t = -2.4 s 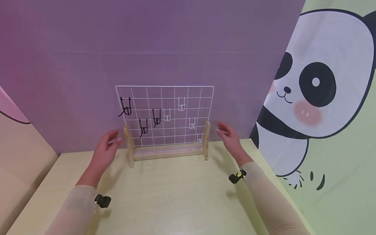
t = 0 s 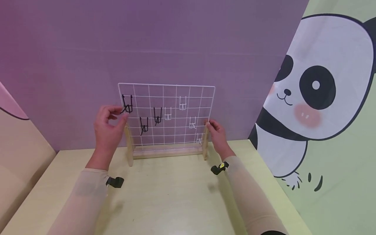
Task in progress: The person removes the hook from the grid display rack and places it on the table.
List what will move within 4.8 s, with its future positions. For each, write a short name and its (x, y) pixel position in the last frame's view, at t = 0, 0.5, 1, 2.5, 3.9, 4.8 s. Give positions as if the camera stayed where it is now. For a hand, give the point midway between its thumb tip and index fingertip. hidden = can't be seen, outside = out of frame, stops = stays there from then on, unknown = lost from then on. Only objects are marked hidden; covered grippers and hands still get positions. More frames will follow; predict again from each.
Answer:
black metal hook: (128, 107) (129, 107) (126, 102) (121, 123) (135, 141) (142, 150)
left hand: (122, 112) (120, 112) (118, 104) (113, 125) (128, 147) (135, 155)

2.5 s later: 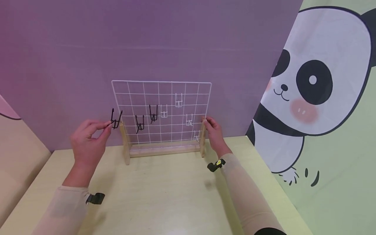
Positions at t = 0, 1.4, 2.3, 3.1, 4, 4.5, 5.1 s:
black metal hook: (116, 122) (131, 139) (138, 149) (140, 157) stops
left hand: (108, 124) (124, 146) (131, 154) (134, 159) (133, 162) (135, 166) (136, 168)

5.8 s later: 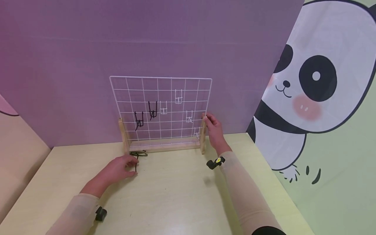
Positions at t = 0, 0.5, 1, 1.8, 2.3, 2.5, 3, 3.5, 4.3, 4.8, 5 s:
black metal hook: (139, 122) (139, 122) (139, 122) (139, 122) (139, 122) (139, 122) (141, 121) (139, 117) (140, 122) (144, 129) (146, 129)
left hand: (135, 168) (134, 167) (135, 162) (131, 134) (135, 129) (135, 129) (136, 128) (133, 124) (133, 128) (136, 133) (138, 133)

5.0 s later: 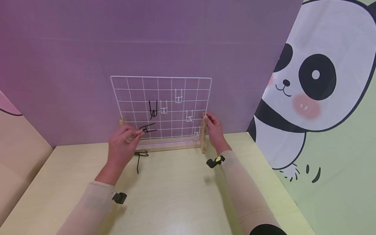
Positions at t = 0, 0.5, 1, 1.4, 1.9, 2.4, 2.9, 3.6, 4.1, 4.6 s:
black metal hook: (147, 129) (151, 133) (155, 138) (156, 142) (158, 147) (158, 149) (158, 151) stops
left hand: (139, 133) (144, 137) (147, 143) (150, 147) (151, 150) (153, 152) (153, 154) (152, 155) (154, 159) (154, 161)

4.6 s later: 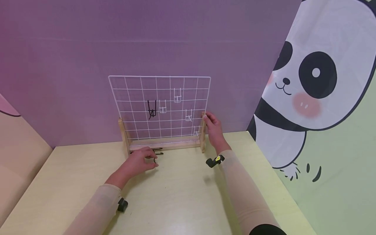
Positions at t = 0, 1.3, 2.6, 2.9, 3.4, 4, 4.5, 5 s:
left hand: (154, 161) (153, 164) (147, 129) (147, 121) (147, 118) (148, 119) (147, 116) (144, 113)

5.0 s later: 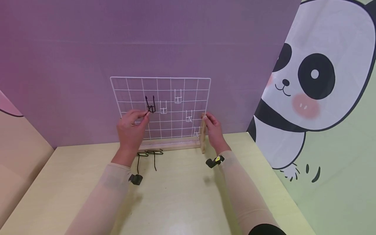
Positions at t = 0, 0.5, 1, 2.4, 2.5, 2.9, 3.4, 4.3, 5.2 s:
black metal hook: (151, 108) (151, 108) (150, 114) (162, 126) (163, 127) (167, 128) (170, 132) (172, 141) (174, 147)
left hand: (145, 114) (144, 114) (141, 118) (155, 132) (157, 132) (161, 133) (164, 136) (168, 145) (170, 150)

